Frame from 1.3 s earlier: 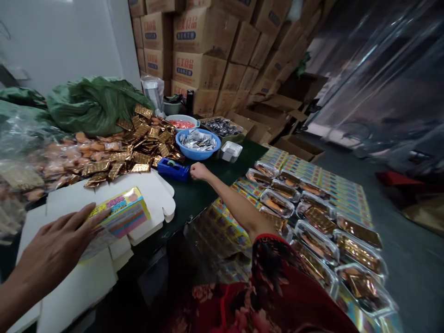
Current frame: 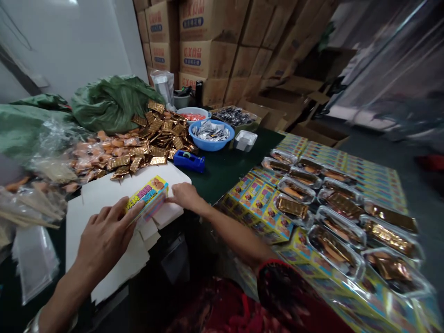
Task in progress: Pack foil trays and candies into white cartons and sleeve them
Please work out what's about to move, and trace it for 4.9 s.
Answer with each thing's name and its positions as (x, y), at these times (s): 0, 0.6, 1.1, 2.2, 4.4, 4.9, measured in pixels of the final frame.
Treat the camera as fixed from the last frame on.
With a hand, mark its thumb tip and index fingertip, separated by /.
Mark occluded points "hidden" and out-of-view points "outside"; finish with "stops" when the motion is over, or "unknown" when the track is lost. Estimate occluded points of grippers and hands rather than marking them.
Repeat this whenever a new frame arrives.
colorful printed carton: (146, 201) (146, 200) (147, 201) (155, 204) hidden (263, 122)
left hand: (132, 217)/(141, 201) (129, 215)/(138, 200) (130, 212)/(136, 198) (137, 238)/(133, 214) unknown
right hand: (168, 197)/(179, 192) (195, 153)/(201, 154) (204, 164)/(208, 163) (140, 234)/(150, 239) unknown

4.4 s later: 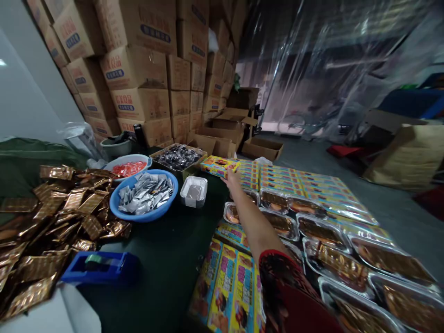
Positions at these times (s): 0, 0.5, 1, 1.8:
colorful printed carton: hidden (205, 160) (214, 172) hidden

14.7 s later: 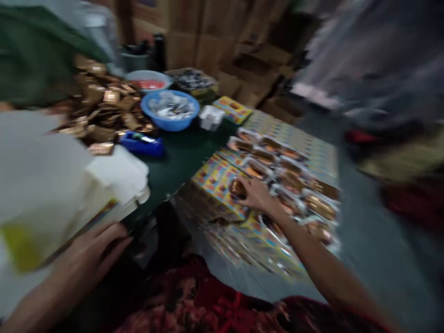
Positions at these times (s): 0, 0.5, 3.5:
printed carton with white interior: (49, 199) (47, 198) (78, 174)
foil tray with gold packet: (239, 189) (132, 182) (92, 197)
right hand: (237, 199)/(237, 179) (137, 198)/(127, 167) (121, 207)/(97, 195)

